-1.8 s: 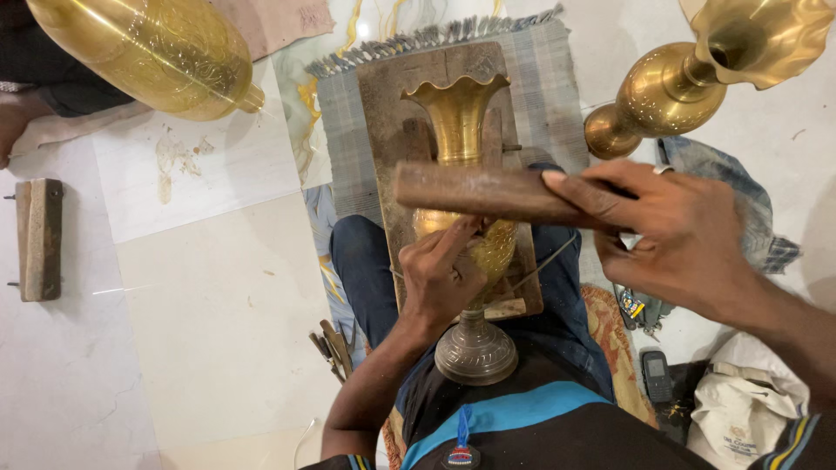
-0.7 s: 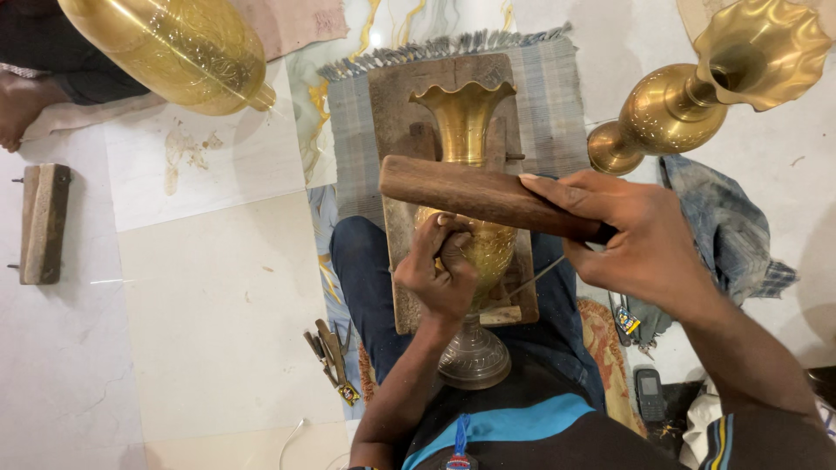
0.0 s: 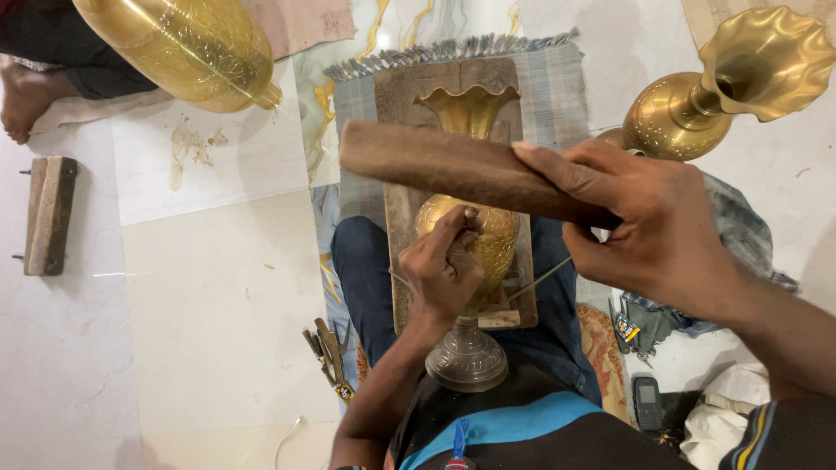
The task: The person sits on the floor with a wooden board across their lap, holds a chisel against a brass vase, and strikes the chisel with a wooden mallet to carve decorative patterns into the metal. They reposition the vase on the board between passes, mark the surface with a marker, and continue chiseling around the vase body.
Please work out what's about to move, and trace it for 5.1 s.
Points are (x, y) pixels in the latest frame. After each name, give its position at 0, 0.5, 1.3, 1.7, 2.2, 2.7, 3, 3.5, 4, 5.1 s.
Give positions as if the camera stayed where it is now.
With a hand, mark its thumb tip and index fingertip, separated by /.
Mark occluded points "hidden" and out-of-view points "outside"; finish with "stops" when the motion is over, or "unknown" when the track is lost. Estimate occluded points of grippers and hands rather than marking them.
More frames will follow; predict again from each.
wooden mallet stick: (509, 180) (568, 225) (623, 287) (631, 255) (588, 176) (540, 197) (533, 181) (553, 172) (568, 186) (484, 163)
small metal chisel: (469, 219) (485, 227) (517, 236) (509, 227) (482, 212) (473, 229) (453, 222) (461, 215) (496, 200) (456, 217)
left hand: (455, 242)/(464, 212) (465, 248)/(491, 208) (493, 233)/(535, 230) (475, 230)/(522, 213) (464, 236)/(475, 198) (467, 236)/(470, 204) (452, 225)/(448, 208) (455, 224)/(457, 202) (463, 216)/(495, 196) (451, 231)/(449, 206)
right hand: (571, 212)/(519, 136) (617, 269)/(602, 208) (592, 322)/(629, 280) (616, 291)/(648, 242) (620, 232)/(589, 139) (585, 210)/(509, 180) (580, 216)/(509, 147) (591, 186)/(507, 160) (605, 235)/(585, 163) (533, 189)/(439, 136)

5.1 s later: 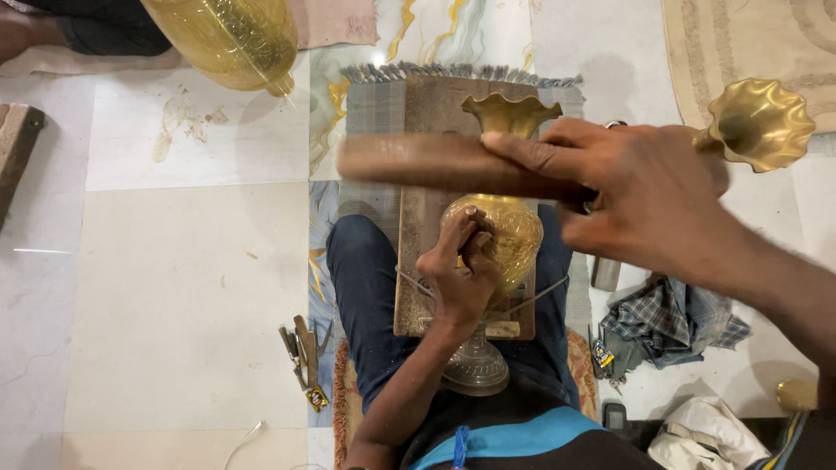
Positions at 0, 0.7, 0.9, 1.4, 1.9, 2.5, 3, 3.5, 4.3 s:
wooden mallet stick: (529, 167) (566, 175) (572, 175) (591, 165) (547, 168) (524, 158) (594, 180) (582, 311) (507, 383)
small metal chisel: (477, 221) (487, 212) (504, 199) (502, 206) (478, 213) (490, 195) (482, 207) (370, 302) (446, 327)
left hand: (470, 235)/(472, 210) (476, 220)/(488, 196) (484, 211)/(511, 188) (483, 226)/(504, 199) (467, 222)/(478, 210) (475, 209)/(492, 187) (472, 205)/(482, 199) (378, 301)/(373, 291) (453, 340)/(450, 320)
right hand: (569, 198)/(492, 134) (611, 198)/(542, 160) (603, 224)/(585, 151) (633, 222)/(623, 143) (599, 197)/(510, 160) (585, 189)/(530, 129) (655, 203)/(598, 160) (564, 347)/(571, 346) (512, 364)/(517, 345)

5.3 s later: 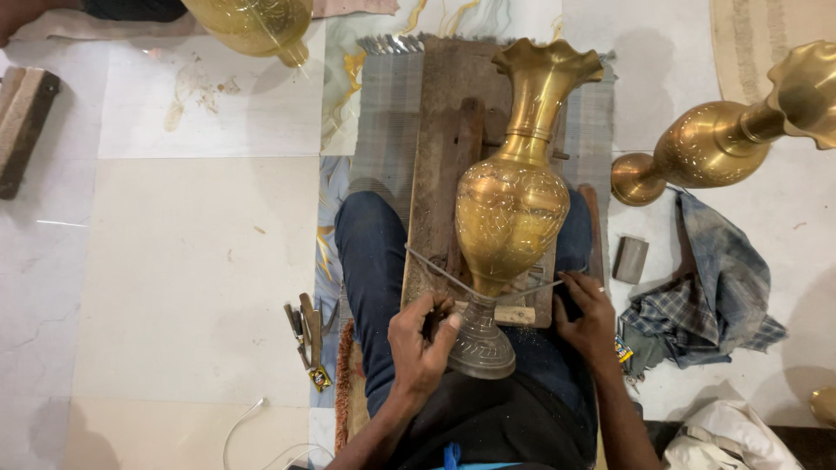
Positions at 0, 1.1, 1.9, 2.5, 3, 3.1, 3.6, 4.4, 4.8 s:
small metal chisel: (440, 308) (412, 274) (428, 289) (437, 305) hidden hidden hidden hidden hidden
brass vase with dark base: (512, 211) (512, 211) (510, 210) (559, 244) outside outside outside outside outside
grey cord loop: (490, 299) (514, 417) (574, 324) stops
left hand: (455, 319)/(449, 312) (416, 279)/(431, 278) (436, 279)/(440, 283) (445, 297)/(449, 300) (394, 210)/(394, 207) (381, 186)/(378, 187) (350, 176)/(342, 173) (339, 178)/(328, 182) (338, 179)/(326, 186)
right hand: (563, 295)/(563, 274) (560, 465)/(574, 456) (488, 293)/(474, 267) (529, 339)/(479, 295) (618, 287)/(620, 265) (664, 277)/(678, 257) (805, 273)/(828, 276) outside (831, 293)/outside

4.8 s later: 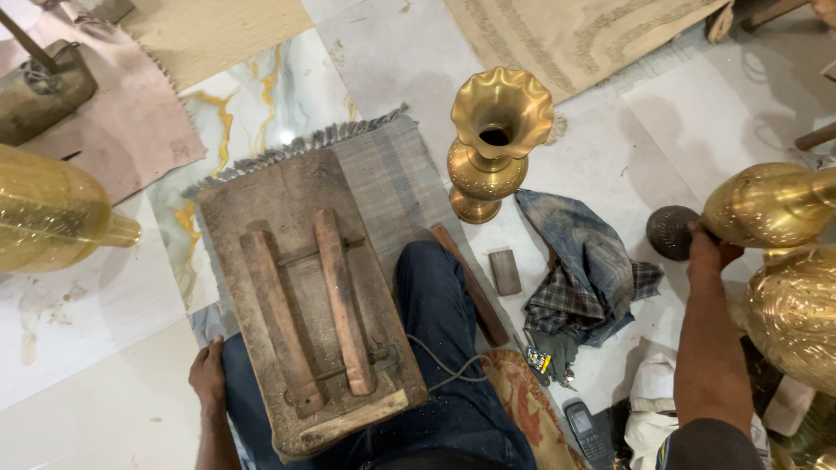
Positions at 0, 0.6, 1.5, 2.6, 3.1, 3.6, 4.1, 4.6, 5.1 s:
small metal chisel: hidden hidden hidden hidden hidden hidden hidden (213, 403) (312, 311)
brass vase with dark base: (764, 206) (674, 245) stops
brass vase with brass base: (486, 164) (486, 164) (517, 139) hidden (618, 205) stops
wooden two-rail cradle: (311, 312) (311, 312) (311, 312) (311, 312) (311, 312) (311, 312) (311, 312) (311, 312) (334, 293)
left hand: (218, 325)/(216, 332) (224, 324)/(220, 329) (221, 325)/(220, 323) (219, 325)/(216, 322) (220, 338)/(213, 347) (418, 429)/(436, 368) (287, 449)/(378, 443) (244, 394)/(230, 401) (333, 308)/(310, 304)
right hand: (689, 207)/(750, 220) (677, 211)/(715, 221) (559, 74)/(575, 5) unknown

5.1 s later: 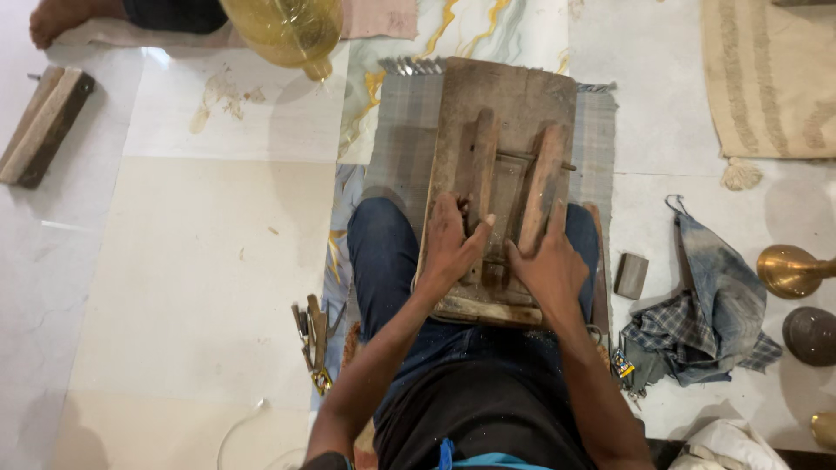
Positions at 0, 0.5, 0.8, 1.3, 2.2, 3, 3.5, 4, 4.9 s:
wooden mallet stick: (600, 268) (600, 268) (600, 268) (600, 268) (600, 268) (701, 245) (599, 296) (643, 239) (618, 311)
small metal chisel: (462, 211) (364, 288) (396, 288) hidden hidden hidden hidden hidden hidden
wooden two-rail cradle: (512, 202) (608, 192) (639, 200) (652, 195) stops
grey cord loop: (575, 326) (575, 326) (575, 326) (418, 294) (455, 309) (410, 285) (416, 289) (384, 281) (497, 282)
left hand: (485, 218)/(461, 206) (375, 275)/(374, 284) (394, 288)/(402, 277) (415, 289)/(412, 299) (360, 268)/(356, 291) (392, 269)/(397, 285) (402, 277)/(408, 293) (356, 288)/(359, 276) (444, 242)/(423, 189)
right hand: (511, 247)/(566, 207) (609, 212)/(627, 189) (636, 203)/(657, 198) (574, 307)/(571, 275) (585, 309)/(609, 290) (649, 264)/(665, 257) (519, 275)/(514, 264) (562, 250)/(579, 242) (540, 335)/(539, 322)

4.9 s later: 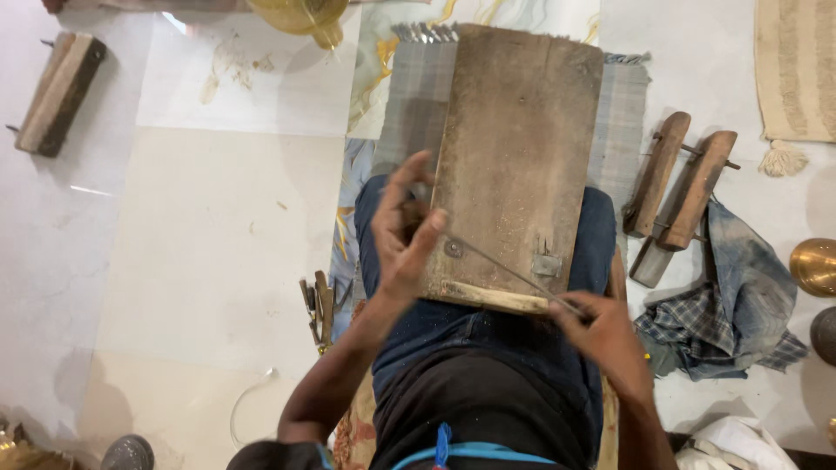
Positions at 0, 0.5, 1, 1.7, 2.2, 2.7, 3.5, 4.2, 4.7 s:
wooden board with legs: (513, 170) (507, 177) (533, 133) (523, 125) (507, 143) (505, 148) (500, 149) (508, 128) (495, 143)
grey cord loop: (503, 269) (493, 268) (537, 209) (476, 156) (483, 196) (500, 191) (486, 191) (502, 171) (492, 194)
left hand: (447, 228)/(428, 171) (440, 222)/(453, 226) (478, 183)/(471, 189) (580, 203)/(551, 164) (555, 241)/(541, 204) (590, 223)/(587, 207) (437, 140)/(451, 169) (461, 140)/(475, 165) (427, 169)/(448, 190)
right hand: (546, 323)/(546, 309) (525, 252)/(531, 226) (557, 195)/(544, 204) (445, 220)/(411, 224) (542, 327)/(523, 292) (535, 266)/(520, 262) (557, 168)/(557, 181) (595, 153)/(598, 180) (553, 172)/(552, 192)

